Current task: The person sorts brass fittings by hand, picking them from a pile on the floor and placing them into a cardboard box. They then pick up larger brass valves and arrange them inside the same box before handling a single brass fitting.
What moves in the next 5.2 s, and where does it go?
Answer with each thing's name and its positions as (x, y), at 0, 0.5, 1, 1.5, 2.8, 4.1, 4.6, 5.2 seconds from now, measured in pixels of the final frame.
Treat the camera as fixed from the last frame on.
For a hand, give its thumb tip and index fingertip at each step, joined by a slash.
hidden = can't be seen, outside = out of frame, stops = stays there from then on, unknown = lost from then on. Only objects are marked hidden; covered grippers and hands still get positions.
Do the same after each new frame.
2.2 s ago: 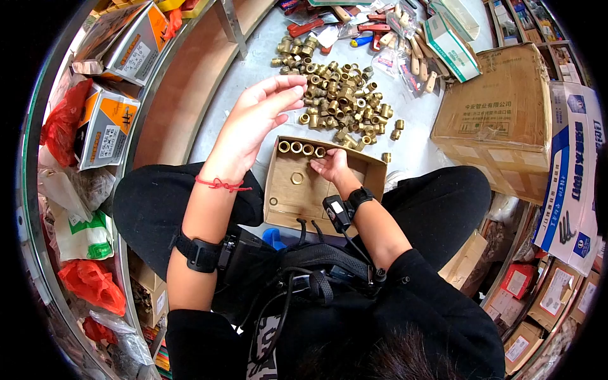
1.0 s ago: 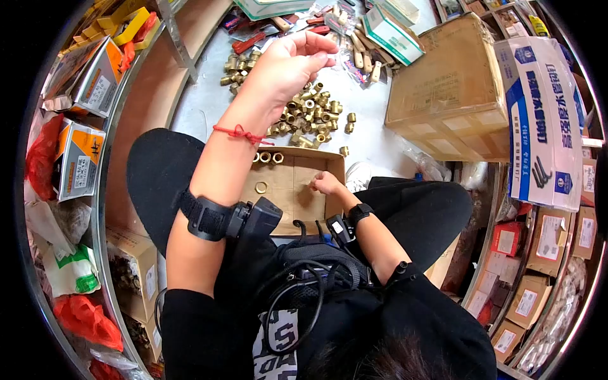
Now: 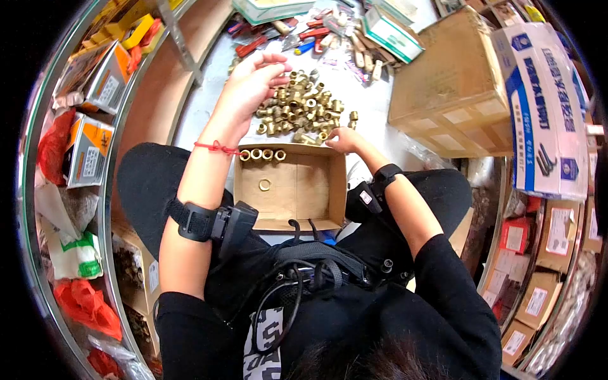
left hand: (283, 62)/(286, 61) (269, 52)/(275, 53) (261, 49)/(267, 53) (264, 51)/(270, 56) (244, 42)/(252, 46) (267, 44)/(275, 42) (292, 33)/(300, 36) (243, 76)/(240, 71)
right hand: (326, 143)/(331, 138) (322, 134)/(322, 127) (309, 130)/(310, 122) (304, 127)/(307, 133) (278, 181)/(286, 167) (331, 135)/(328, 136) (336, 145)/(338, 146) (316, 83)/(313, 78)

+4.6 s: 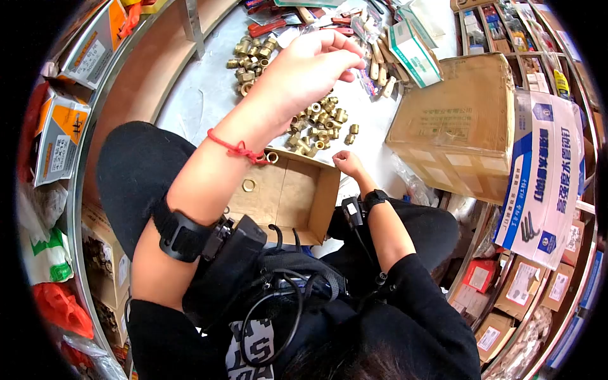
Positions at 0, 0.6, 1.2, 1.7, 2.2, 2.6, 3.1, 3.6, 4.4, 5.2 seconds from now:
short brass fitting: hidden hidden hidden hidden (264, 195) (267, 190) (268, 189) (251, 188) (246, 186) (258, 185)
left hand: (357, 54)/(364, 61) (264, 78)/(262, 70) (262, 113)/(264, 95) (256, 118)/(254, 102) (208, 193)/(205, 169) (207, 220)/(202, 198) (206, 206)/(202, 185) (210, 205)/(206, 183) (204, 206)/(201, 183) (223, 204)/(220, 179)
right hand: (332, 159)/(333, 159) (327, 87)/(324, 80) (319, 80)/(315, 77) (332, 82)/(328, 69) (270, 212)/(267, 204) (275, 203)/(269, 194) (270, 196)/(270, 181) (250, 195)/(258, 184) (250, 193)/(247, 180) (262, 192)/(258, 179)

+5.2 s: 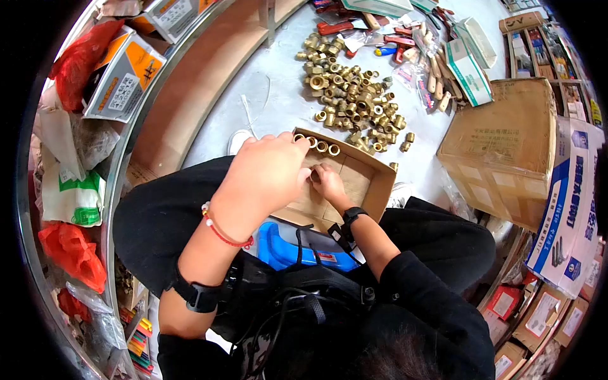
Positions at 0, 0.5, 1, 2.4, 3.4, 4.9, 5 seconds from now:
short brass fitting: (314, 175) (342, 160) (345, 158) (344, 158) hidden (339, 158) (339, 158)
round brass coupling: hidden hidden hidden hidden (393, 95) (397, 112) (385, 128)
left hand: (300, 173)/(300, 148) (318, 171)/(324, 148) (346, 165)/(352, 142) (360, 177)/(363, 155) (374, 143)/(377, 125) (355, 121)/(348, 107) (356, 121)/(350, 108)
right hand: (317, 182)/(316, 169) (337, 166)/(344, 158) (338, 167)/(348, 161) (327, 178)/(335, 165) (388, 102)/(388, 102) (410, 116)/(392, 108) (398, 129)/(387, 125)

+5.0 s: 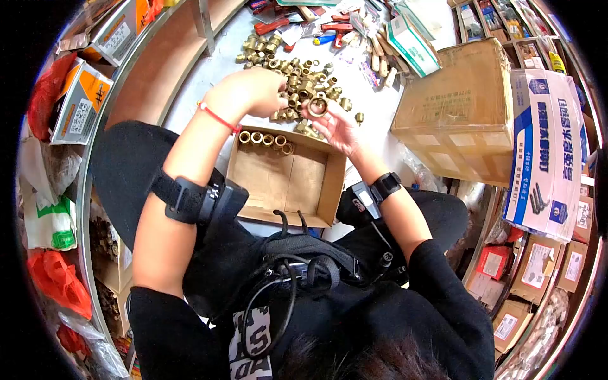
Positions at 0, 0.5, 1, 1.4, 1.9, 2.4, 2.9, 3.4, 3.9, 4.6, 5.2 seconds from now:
round brass coupling: (317, 106) (299, 146) (296, 163) (291, 151) (290, 154) (289, 149) stops
left hand: (281, 103)/(277, 93) (289, 103)/(285, 91) (291, 105)/(290, 90) (279, 99)/(282, 83) (279, 97)/(281, 83) (280, 98)/(282, 85) (280, 101)/(282, 88) (280, 101)/(282, 88) (280, 101)/(282, 87) (281, 92)/(272, 84) (252, 86)/(250, 72)
right hand: (330, 105)/(320, 104) (295, 156)/(304, 140) (290, 169)/(300, 158) (285, 156)/(297, 149) (280, 156)/(294, 154) (289, 149)/(296, 150) (290, 154)/(294, 153) (291, 152)/(294, 152) (292, 152)/(291, 159) (325, 90)/(332, 85) (310, 95)/(312, 70)

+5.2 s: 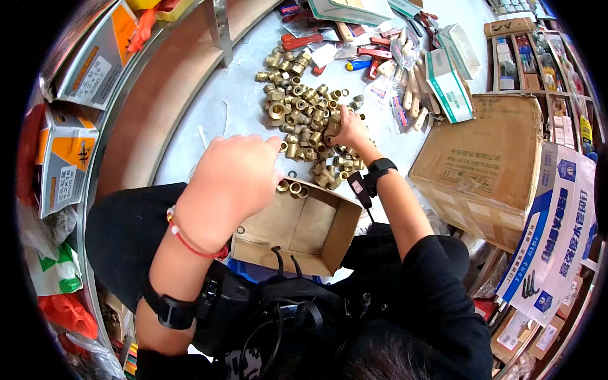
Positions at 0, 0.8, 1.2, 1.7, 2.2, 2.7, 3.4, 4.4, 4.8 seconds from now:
large straight brass valve: (334, 123) (275, 221) (256, 202) (250, 218) (247, 220) (245, 223) (244, 230) stops
large brass tee valve: (276, 110) (276, 110) (276, 110) (276, 110) (276, 110) (276, 110) (276, 110) (278, 104) (306, 123)
left hand: (275, 175)/(273, 148) (252, 199)/(250, 164) (198, 210)/(193, 180) (208, 207)/(203, 177) (207, 205)/(200, 177) (212, 205)/(207, 175) (215, 202)/(211, 174) (221, 198)/(215, 184) (227, 199)/(219, 181)
right hand: (334, 139)/(342, 109) (276, 224)/(277, 214) (254, 203)/(261, 195) (250, 221)/(254, 210) (250, 228)/(247, 200) (256, 228)/(250, 203) (255, 174)/(253, 172) (270, 131)/(272, 122) (290, 122)/(295, 104)

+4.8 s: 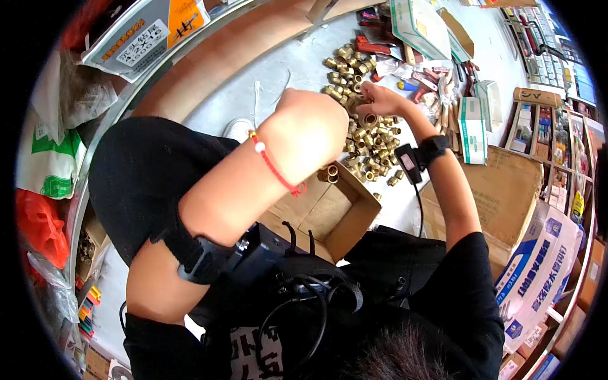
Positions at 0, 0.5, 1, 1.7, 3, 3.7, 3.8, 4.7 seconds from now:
large brass tee valve: (368, 117) (332, 200) (300, 188) (295, 176) (289, 172) (287, 176) (291, 177) hidden
left hand: (330, 144)/(322, 127) (326, 155)/(320, 131) (313, 151)/(313, 142) (314, 154)/(308, 134) (324, 158)/(323, 133) (351, 164)/(349, 139) (367, 164)/(364, 141) (403, 146)/(399, 114)
right hand: (360, 110)/(368, 97) (340, 205)/(336, 186) (298, 179)/(309, 172) (292, 181)/(302, 173) (291, 183)/(300, 181) (293, 187)/(299, 186) (298, 190)/(305, 189) (342, 117)/(338, 106)

